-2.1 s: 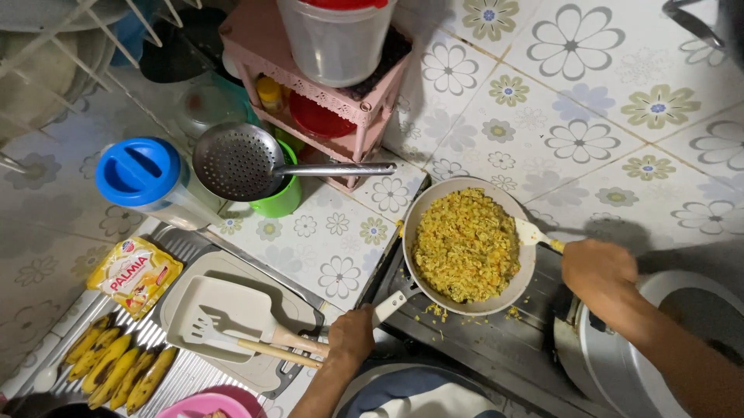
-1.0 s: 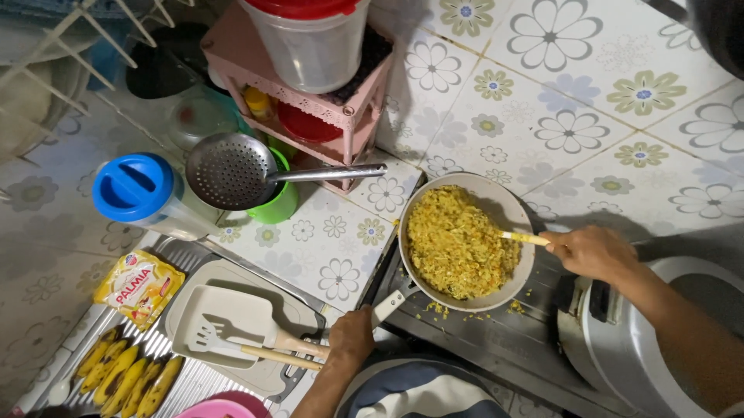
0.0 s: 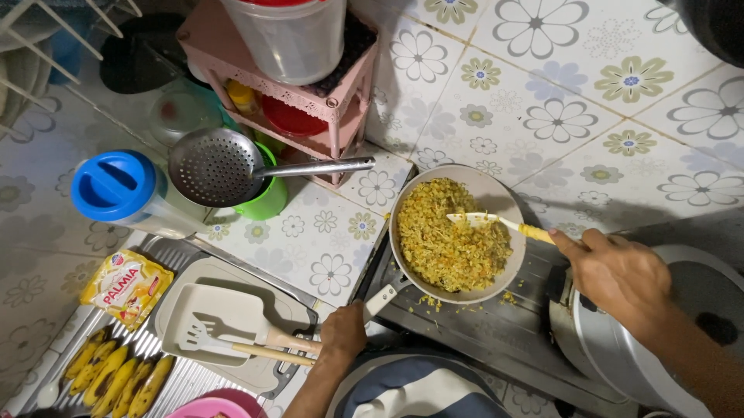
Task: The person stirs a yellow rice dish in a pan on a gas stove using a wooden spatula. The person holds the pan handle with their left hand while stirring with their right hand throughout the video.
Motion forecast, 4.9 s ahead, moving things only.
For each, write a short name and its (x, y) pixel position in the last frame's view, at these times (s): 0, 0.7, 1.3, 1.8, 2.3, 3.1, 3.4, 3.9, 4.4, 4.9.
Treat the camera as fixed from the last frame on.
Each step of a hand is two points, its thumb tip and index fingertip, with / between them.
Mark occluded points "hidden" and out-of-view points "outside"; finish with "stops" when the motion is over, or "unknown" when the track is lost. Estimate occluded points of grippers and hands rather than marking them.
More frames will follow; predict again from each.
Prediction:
white spatula with wooden handle: (525, 230) (555, 220) (525, 236) (519, 246) (537, 241) (530, 223) (545, 223) (531, 259) (492, 255) (516, 260)
right hand: (571, 259)/(551, 227) (602, 255)/(593, 229) (550, 243)/(543, 244) (534, 253)/(527, 248) (565, 251)/(559, 243) (579, 247)/(560, 236) (595, 247)/(582, 248) (560, 265)/(564, 281) (504, 262)/(502, 260) (535, 269)/(529, 265)

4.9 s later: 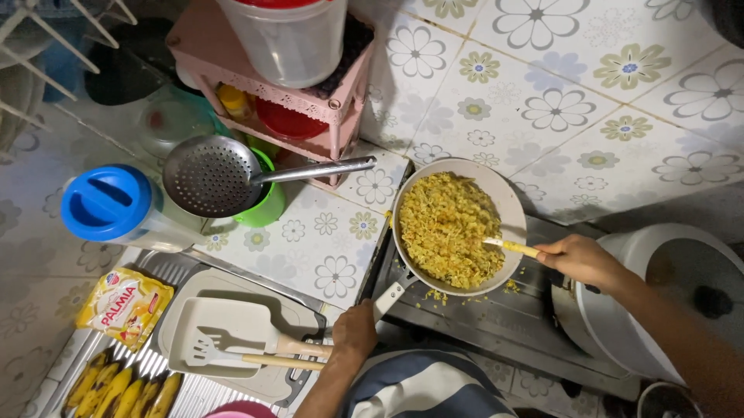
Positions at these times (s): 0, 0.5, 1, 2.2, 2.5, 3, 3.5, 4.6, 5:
white spatula with wooden handle: (520, 248) (534, 249) (546, 244) (535, 263) (506, 289) (490, 258) (510, 271) (546, 250) (553, 258)
right hand: (540, 256)/(533, 252) (561, 256)/(554, 258) (576, 246)/(567, 268) (556, 258)/(567, 273) (525, 304)/(520, 317) (496, 267)/(506, 286) (530, 281)/(528, 285) (577, 257)/(574, 271) (577, 255)/(586, 261)

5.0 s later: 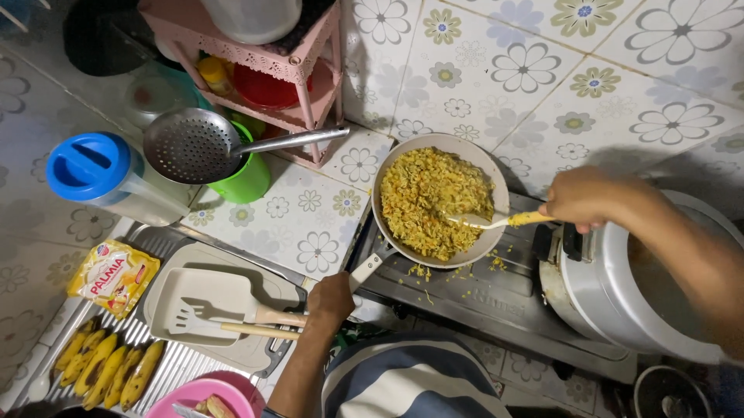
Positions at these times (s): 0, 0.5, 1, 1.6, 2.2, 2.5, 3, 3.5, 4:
white spatula with wooden handle: (521, 218) (502, 203) (519, 219) (474, 260) (469, 233) (488, 223) (512, 207) (518, 199) (517, 184)
right hand: (543, 212)/(556, 220) (525, 190)/(552, 209) (538, 211)/(571, 214) (492, 269)/(499, 279) (482, 237)/(491, 252) (514, 223)/(522, 245) (546, 208)/(552, 233) (553, 197)/(564, 225) (545, 205)/(575, 219)

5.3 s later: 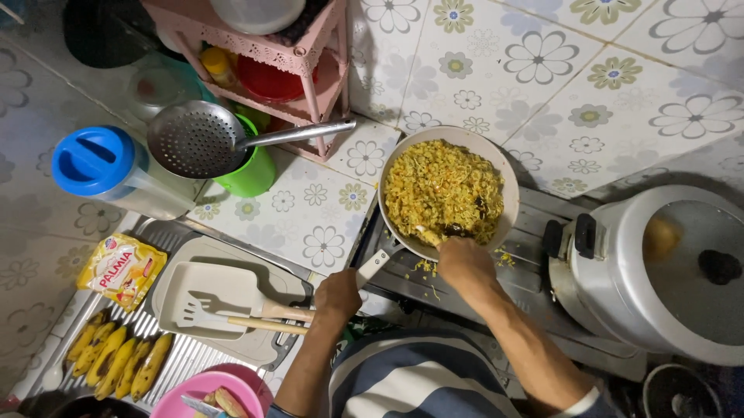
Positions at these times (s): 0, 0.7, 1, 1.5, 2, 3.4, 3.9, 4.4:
white spatula with wooden handle: (432, 238) (484, 231) (496, 224) (518, 215) (512, 233) (483, 228) (501, 219) (525, 213)
right hand: (443, 263)/(449, 278) (508, 236)/(521, 263) (530, 232)/(538, 260) (552, 224)/(562, 256) (547, 229)/(575, 258) (503, 234)/(513, 258) (533, 224)/(547, 253) (560, 218)/(574, 250)

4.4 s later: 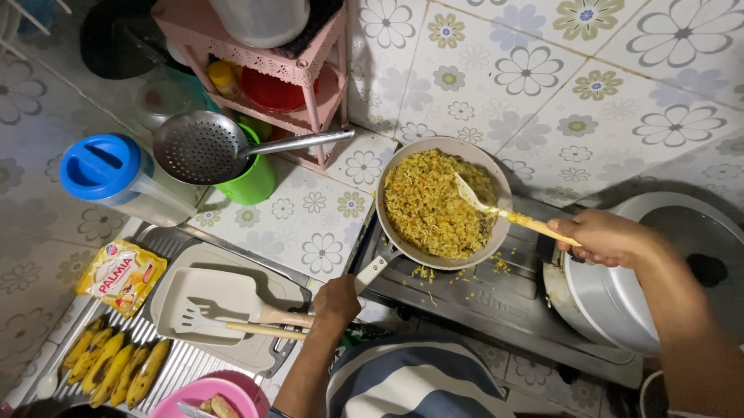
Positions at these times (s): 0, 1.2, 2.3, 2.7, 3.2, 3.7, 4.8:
white spatula with wooden handle: (517, 218) (449, 197) (451, 228) (498, 237) (460, 259) (428, 247) (482, 237)
right hand: (550, 222)/(564, 254) (460, 224)/(475, 225) (473, 254)/(475, 244) (529, 237)/(556, 259) (476, 260)/(497, 272) (426, 247)/(427, 263) (502, 245)/(500, 263)

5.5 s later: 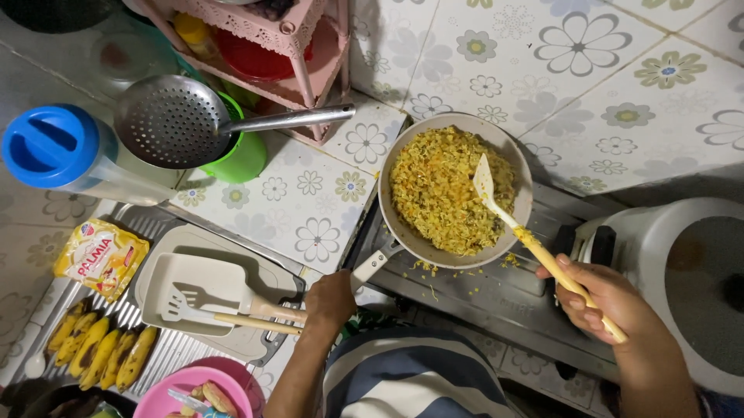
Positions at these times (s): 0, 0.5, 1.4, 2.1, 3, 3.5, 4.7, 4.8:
white spatula with wooden handle: (527, 238) (537, 229) (554, 144) (493, 171) (537, 224) (512, 205) (538, 241) (526, 236)
left hand: (344, 299)/(349, 287) (342, 297)/(348, 289) (343, 298)/(348, 287) (343, 299)/(348, 290) (343, 299)/(348, 288) (357, 296)/(349, 284) stops
right hand: (562, 258)/(541, 279) (553, 255)/(570, 276) (581, 169)/(587, 166) (518, 186)/(522, 161) (567, 256)/(571, 233) (541, 235)/(529, 220) (561, 271)/(565, 243) (547, 266)/(545, 242)

